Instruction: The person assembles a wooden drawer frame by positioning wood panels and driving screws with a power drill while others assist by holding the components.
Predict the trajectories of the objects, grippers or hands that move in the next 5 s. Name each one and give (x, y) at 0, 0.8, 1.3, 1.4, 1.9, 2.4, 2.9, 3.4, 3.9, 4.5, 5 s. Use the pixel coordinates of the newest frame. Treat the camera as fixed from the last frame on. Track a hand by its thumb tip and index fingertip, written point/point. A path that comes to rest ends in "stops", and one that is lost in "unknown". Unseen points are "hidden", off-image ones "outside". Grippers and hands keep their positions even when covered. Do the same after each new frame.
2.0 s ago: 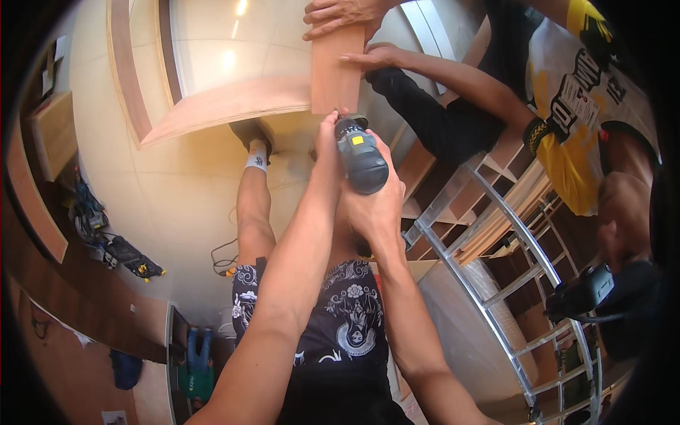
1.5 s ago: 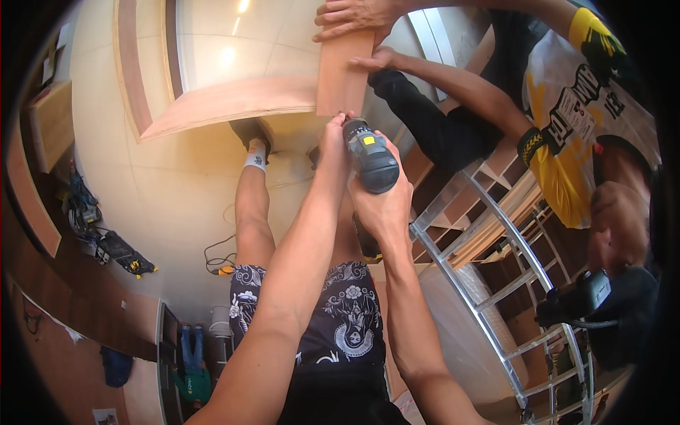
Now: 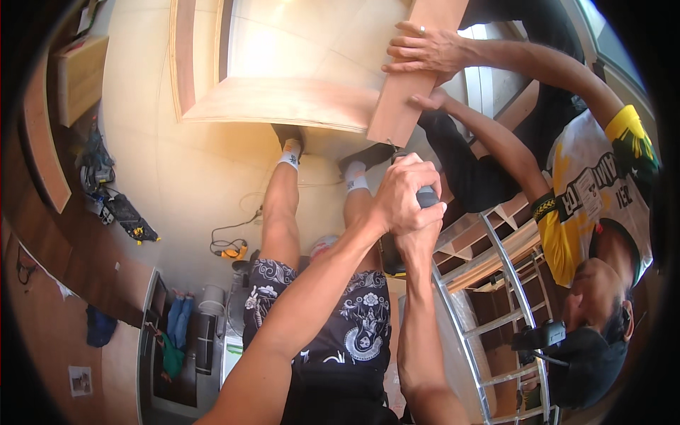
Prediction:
grey and black cordless drill: (419, 187) (416, 182) (415, 177) (413, 175) (418, 192) (401, 276) (369, 303) (374, 267) (336, 268) (268, 283) (255, 279)
left hand: (437, 208)/(431, 195) (433, 202)/(425, 188) (433, 192)/(427, 182) (430, 191)/(423, 181) (382, 141)/(377, 110) (356, 139)/(369, 127) (302, 149)/(299, 127) (192, 270)/(187, 257) (171, 279)/(169, 267) (70, 204)/(75, 196) (85, 227)/(90, 210)
right hand: (397, 201)/(407, 195) (397, 194)/(406, 187) (395, 186)/(405, 179) (394, 185)/(404, 179) (410, 209)/(429, 173) (394, 289)/(411, 266) (357, 310)/(359, 306) (362, 277)/(384, 260) (330, 282)/(338, 269) (252, 287)/(263, 283) (239, 285)/(242, 284)

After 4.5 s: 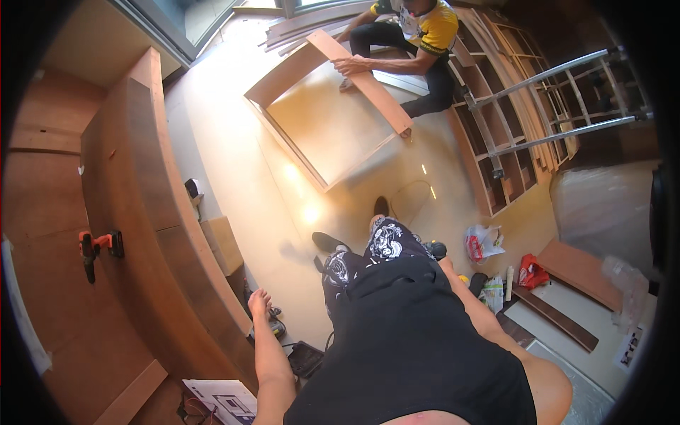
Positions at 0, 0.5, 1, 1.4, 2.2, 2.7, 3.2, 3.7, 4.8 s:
grey and black cordless drill: (436, 251) (423, 249) (405, 265) (363, 297) (314, 306) (287, 310) (293, 312) (298, 315) (301, 298)
wooden drawer frame: (327, 113) (327, 113) (327, 113) (326, 85) (312, 122) (350, 115) (333, 141) stops
left hand: (259, 288)/(260, 287) (288, 248)/(287, 246) (252, 135)/(244, 138) (276, 102)/(270, 82) (318, 160)/(329, 147) (316, 179)/(322, 176) (258, 212)/(254, 209) (241, 204)/(242, 200) (188, 170)/(192, 167)
right hand: (429, 262)/(435, 258) (418, 263)/(420, 263) (398, 276)/(401, 273) (347, 304)/(350, 306) (306, 302)/(318, 303) (278, 305)/(286, 312) (269, 316)/(275, 320) (290, 312)/(297, 314) (285, 301)/(290, 302)

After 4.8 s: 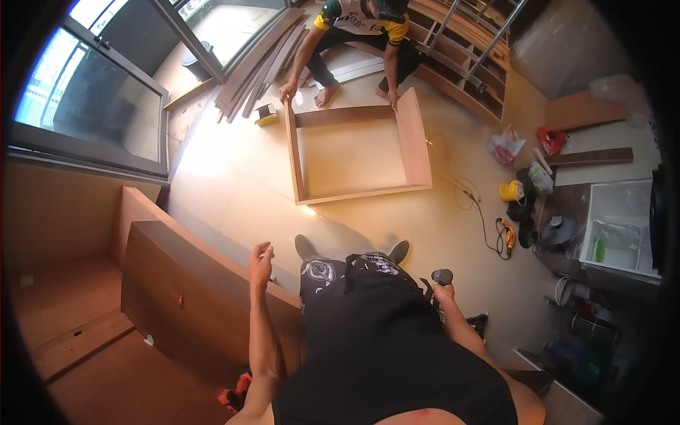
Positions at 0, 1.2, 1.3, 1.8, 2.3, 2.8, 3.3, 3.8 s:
grey and black cordless drill: (442, 277) (364, 237) (359, 237) (285, 230) (258, 183) (199, 156) (176, 181) (177, 187)
left hand: (269, 248)/(268, 243) (219, 213)/(223, 215) (209, 199)/(213, 201) (154, 164)/(157, 164) (176, 134)/(180, 136) (235, 112)/(236, 115) (270, 116)/(272, 116) (272, 117)/(274, 117)
right hand: (433, 290)/(436, 288) (353, 249)/(355, 251) (349, 250)/(350, 251) (273, 241)/(281, 240) (245, 186)/(256, 188) (190, 158)/(204, 156) (177, 180)/(180, 186) (180, 184)/(181, 191)

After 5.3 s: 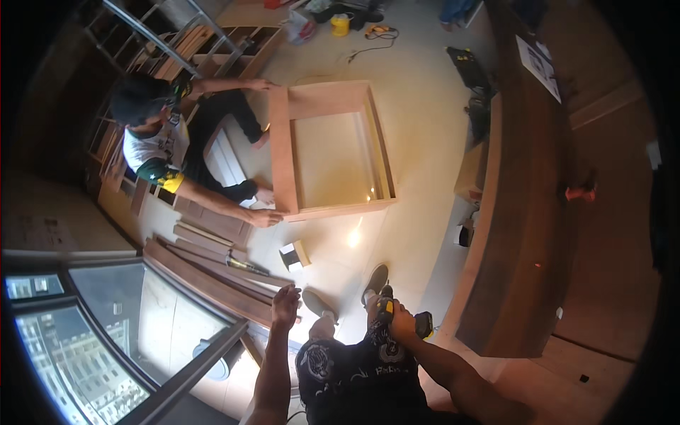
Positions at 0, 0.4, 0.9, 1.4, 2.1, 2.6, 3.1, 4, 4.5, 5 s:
grey and black cordless drill: (386, 308) (402, 282) (373, 237) (333, 220) (324, 189) (303, 201) (299, 204) (294, 205) stops
small dark screw: hidden (302, 301) (311, 239) (310, 222) (302, 211) (297, 210) stops
left hand: (290, 289)/(292, 285) (306, 305)/(309, 303) (297, 243)/(305, 240) (302, 224)/(306, 220) (296, 216)/(301, 210) (295, 211)/(302, 208) (289, 213)/(296, 207) (293, 215)/(294, 217) (294, 215)/(298, 211) (295, 216)/(300, 209)
right hand: (388, 320)/(392, 298) (411, 295)/(404, 273) (380, 255)/(366, 232) (345, 231)/(322, 202) (339, 198)/(309, 184) (313, 209)/(292, 195) (307, 213)/(292, 200) (298, 215)/(291, 201) stops

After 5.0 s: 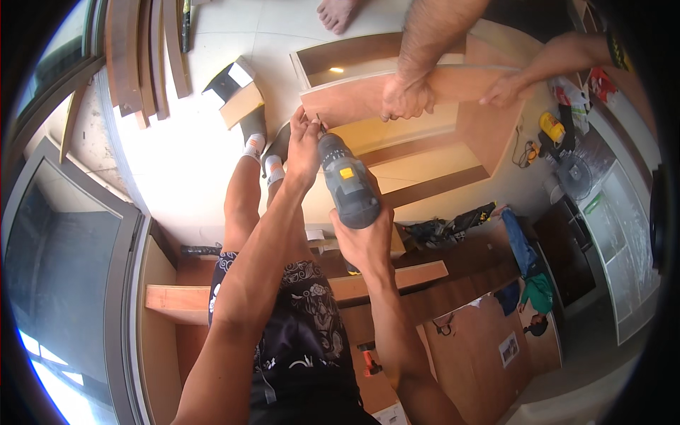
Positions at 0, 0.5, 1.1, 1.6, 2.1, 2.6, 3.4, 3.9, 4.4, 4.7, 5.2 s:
grey and black cordless drill: (348, 180) (346, 175) (337, 176) (346, 177) (339, 178) (336, 168) (331, 161) (339, 245) (346, 289) (369, 310) (410, 333)
left hand: (314, 122)/(328, 124) (294, 133)/(308, 133) (309, 128)/(324, 136) (372, 192)/(364, 184) (362, 193)/(359, 183) (360, 183)/(356, 173) (355, 172)/(350, 161) (315, 100)/(301, 74) (271, 70)/(283, 50) (366, 158)/(381, 150) (357, 235)/(363, 227)
right hand: (329, 201)/(355, 163) (330, 197)/(353, 157) (324, 196)/(348, 154) (328, 193)/(350, 153) (331, 192)/(350, 147) (327, 188)/(349, 139) (324, 179)/(343, 135) (334, 258)/(352, 228) (335, 298)/(355, 283) (360, 319)/(377, 304) (401, 340)/(414, 330)

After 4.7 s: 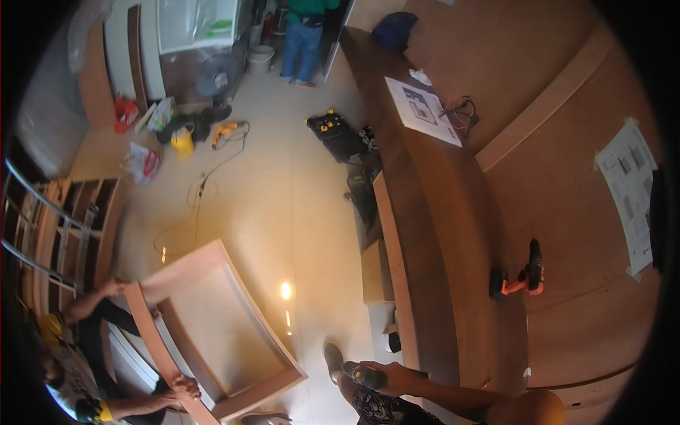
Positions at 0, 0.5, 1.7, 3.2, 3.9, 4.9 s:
grey and black cordless drill: (367, 376) (406, 308) (227, 75) (97, 255) (109, 272) (111, 276)
small dark screw: hidden hidden (191, 146) (128, 280) (138, 286) (127, 288)
left hand: (229, 395)/(217, 391) (280, 397)/(271, 394) (194, 138)/(196, 136) (124, 278)/(140, 277) (136, 285)/(147, 284) (130, 280)/(119, 284)
right hand: (374, 389)/(363, 363) (413, 327)/(403, 296) (242, 73)/(207, 83) (95, 247)/(97, 270) (106, 263)/(111, 283) (107, 268)/(113, 287)

